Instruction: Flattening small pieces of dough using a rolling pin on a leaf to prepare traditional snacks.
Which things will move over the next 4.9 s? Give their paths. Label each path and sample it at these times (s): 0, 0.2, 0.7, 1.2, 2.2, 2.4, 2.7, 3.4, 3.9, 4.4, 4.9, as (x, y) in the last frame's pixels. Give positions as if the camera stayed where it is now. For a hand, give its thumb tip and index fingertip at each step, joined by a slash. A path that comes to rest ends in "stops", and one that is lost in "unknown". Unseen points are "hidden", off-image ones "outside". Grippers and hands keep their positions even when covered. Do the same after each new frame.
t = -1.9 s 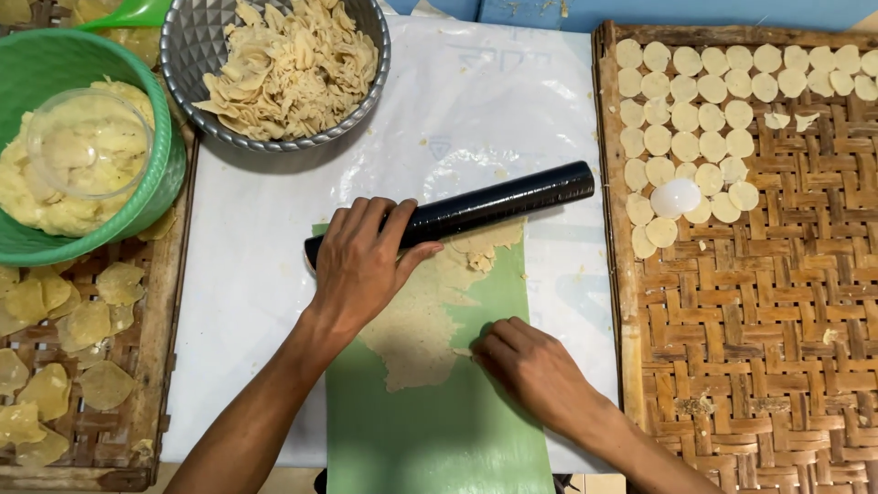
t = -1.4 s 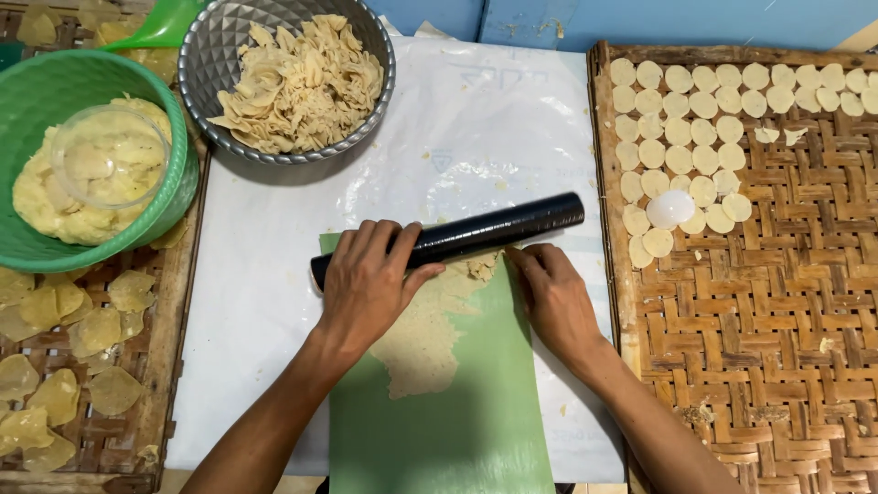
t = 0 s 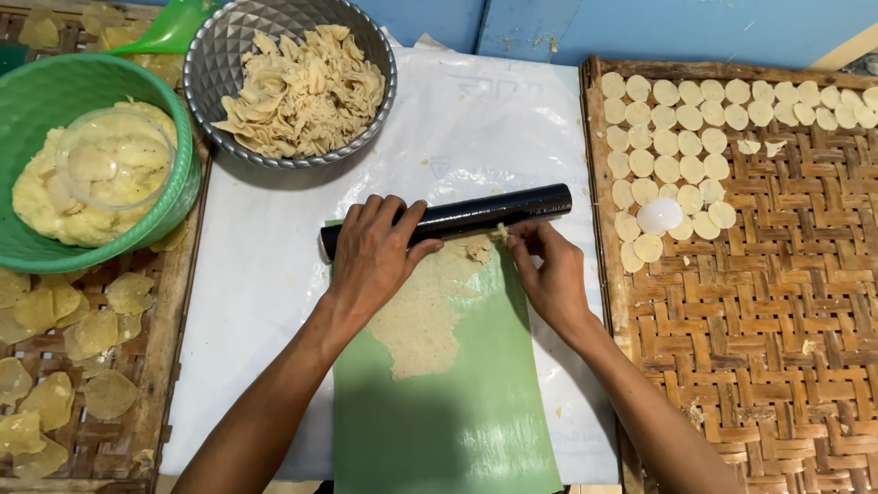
black rolling pin: (446, 221) (444, 222) (449, 235) (449, 233) (444, 251) (449, 245) (456, 258) (467, 302) (471, 341) (459, 268) (460, 279)
left hand: (439, 241)/(423, 206) (437, 243)/(422, 207) (441, 257)/(428, 222) (439, 254)/(428, 218) (434, 226)/(422, 187) (436, 206)/(419, 172) (444, 235)/(424, 194) (455, 356)/(449, 305) (435, 351)/(445, 338) (434, 284)/(434, 241) (450, 301)/(427, 245)
right hand: (513, 240)/(513, 233) (508, 258)/(502, 247) (510, 284)/(498, 249) (527, 269)/(515, 251) (495, 211)/(500, 173) (488, 190)/(502, 152) (504, 219)/(514, 177) (529, 336)/(544, 283) (547, 342)/(562, 316) (515, 258)/(515, 222) (516, 277)/(524, 230)

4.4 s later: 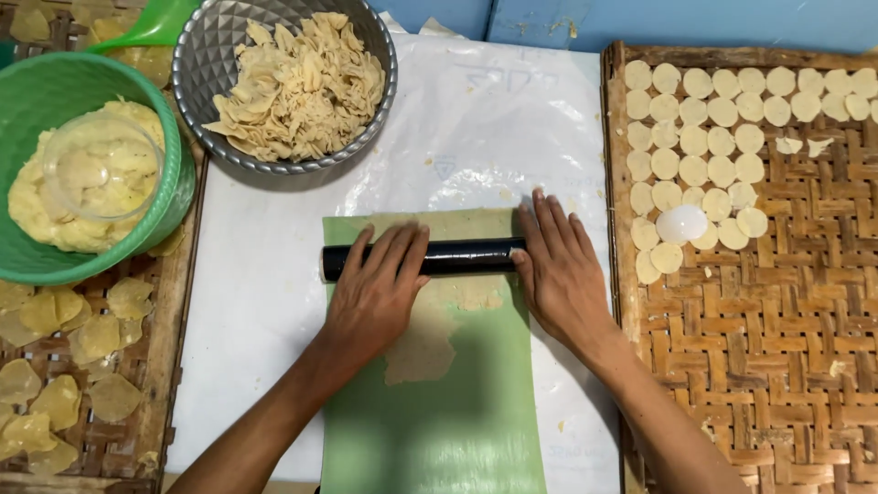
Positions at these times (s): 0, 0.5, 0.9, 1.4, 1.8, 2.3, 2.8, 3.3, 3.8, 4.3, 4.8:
black rolling pin: (457, 257) (458, 267) (460, 247) (467, 307) (463, 261) (467, 263) (479, 318) (461, 236) (473, 272) (473, 300) (445, 259)
left hand: (431, 273)/(430, 229) (446, 291)/(424, 232) (451, 243)/(417, 187) (443, 351)/(435, 320) (413, 234)/(413, 208) (451, 258)/(420, 209) (440, 334)/(444, 317) (428, 247)/(418, 206) (446, 312)/(430, 273) (439, 345)/(422, 299) (420, 285)/(414, 246)
right hand: (516, 247)/(519, 207) (517, 266)/(529, 215) (512, 215)/(522, 163) (543, 347)/(558, 298) (501, 250)/(522, 199) (513, 257)/(524, 198) (569, 344)/(577, 286) (507, 234)/(516, 183) (554, 300)/(549, 246) (600, 294)/(620, 296) (500, 213)/(510, 180)

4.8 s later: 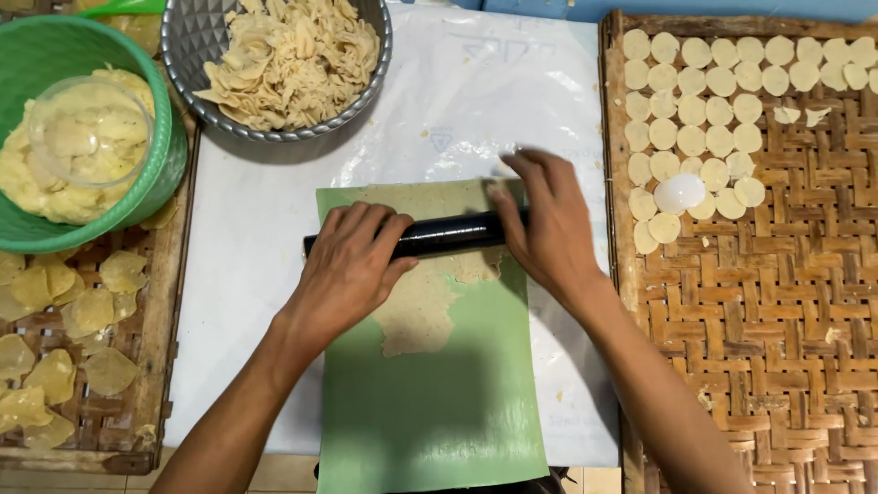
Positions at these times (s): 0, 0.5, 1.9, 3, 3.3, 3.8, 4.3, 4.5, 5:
black rolling pin: (439, 236) (448, 270) (447, 209) (456, 202) (454, 201) (448, 197) (431, 189) (434, 188) (454, 197)
small clump of dough scraps: hidden hidden hidden hidden hidden hidden (540, 237) (545, 261) (530, 236)
left hand: (414, 263)/(408, 224) (436, 278)/(410, 220) (412, 232)/(409, 197) (410, 221)/(405, 190) (409, 217)/(403, 189) (405, 217)/(399, 191) (397, 218)/(381, 193) (400, 216)/(384, 189) (416, 227)/(404, 199)
right hand: (494, 189)/(504, 155) (488, 268)/(512, 200) (450, 241)/(461, 254) (335, 64)/(331, 41) (346, 61)/(343, 42) (374, 66)/(351, 44) (542, 252)/(545, 220) (547, 268)/(549, 246) (542, 256)/(532, 239)

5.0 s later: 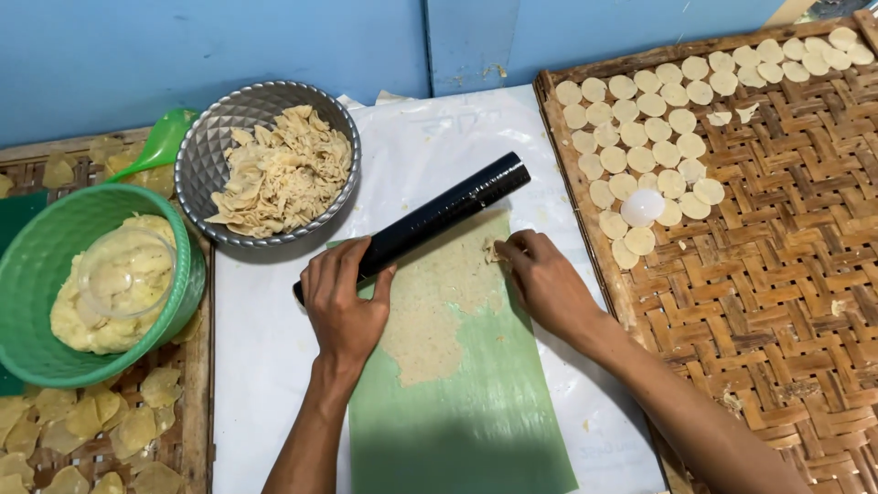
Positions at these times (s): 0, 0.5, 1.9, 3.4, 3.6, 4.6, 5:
black rolling pin: (413, 231) (443, 251) (425, 221) (423, 234) (420, 235) (437, 289) (444, 312)
left hand: (389, 264)/(370, 240) (416, 281)/(413, 245) (418, 244)/(398, 202) (417, 222)/(390, 187) (419, 246)/(401, 215) (446, 326)/(419, 268) (453, 377)/(440, 330)
right hand: (509, 268)/(497, 254) (529, 254)/(516, 236) (470, 134)/(483, 104) (461, 154)/(473, 123) (461, 151)/(470, 125) (488, 300)/(503, 235) (513, 356)/(520, 290)

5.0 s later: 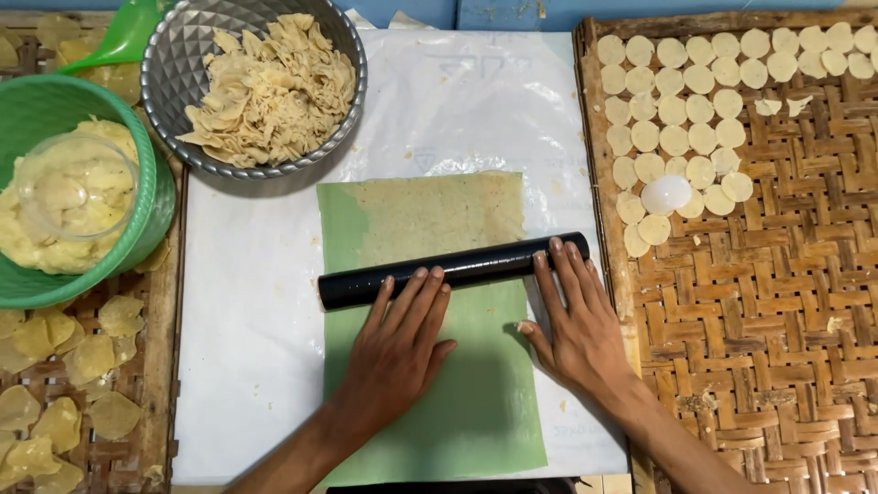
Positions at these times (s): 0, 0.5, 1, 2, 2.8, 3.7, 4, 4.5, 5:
black rolling pin: (454, 269) (450, 292) (440, 209) (470, 326) (446, 244) (469, 340) (434, 320) (440, 348) (441, 354)
green leaf with flattened dough: (428, 322) (428, 322) (428, 322) (428, 322) (428, 322) (428, 322) (428, 322) (416, 311) (414, 305)
left hand: (457, 339)/(449, 288) (453, 313)/(446, 274) (456, 199)/(426, 153) (464, 340)/(456, 303) (466, 248)/(420, 181) (465, 356)/(451, 322) (443, 400)/(395, 358) (418, 424)/(404, 395) (417, 430)/(405, 403)
right hand: (519, 323)/(539, 256) (542, 293)/(546, 270) (492, 155)/(505, 112) (573, 336)/(568, 287) (494, 215)/(516, 154) (596, 374)/(585, 355) (567, 335)/(557, 317) (551, 256)/(520, 277) (511, 240)/(509, 244)

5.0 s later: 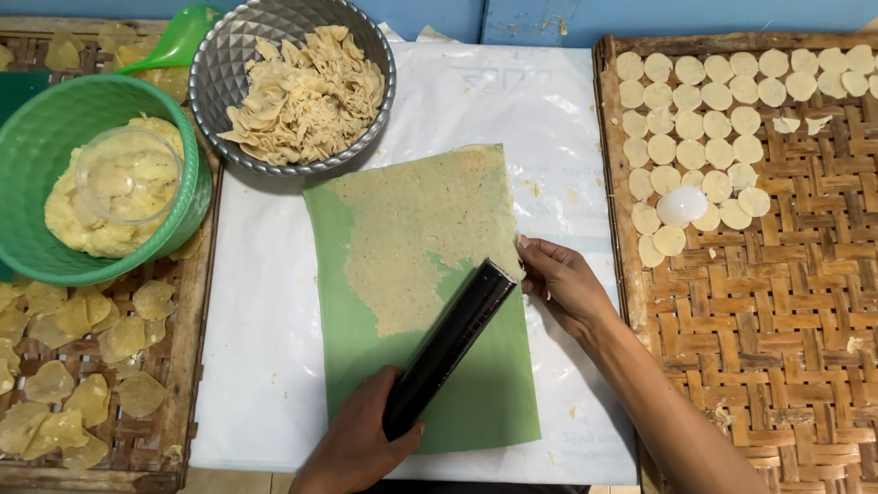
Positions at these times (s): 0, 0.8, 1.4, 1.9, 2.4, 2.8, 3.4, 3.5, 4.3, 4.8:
black rolling pin: (446, 354) (450, 349) (441, 343) (333, 335) (348, 334) (358, 332) (408, 249) (411, 256) (409, 231) (418, 260)
left hand: (419, 426)/(408, 400) (421, 424)/(409, 400) (421, 418)/(404, 390) (357, 370)/(327, 368) (365, 371)/(340, 332) (370, 375)/(347, 337) (420, 270)/(400, 234) (426, 271)/(408, 238) (435, 228)/(391, 177) (440, 301)/(411, 244)
right hand: (518, 246)/(515, 250) (528, 206)/(518, 217) (529, 188)/(516, 198) (487, 217)/(499, 202) (450, 236)/(451, 221) (446, 251)/(451, 229) (493, 247)/(487, 221) (476, 229)/(469, 191) (460, 205)/(469, 152) (478, 277)/(484, 218)

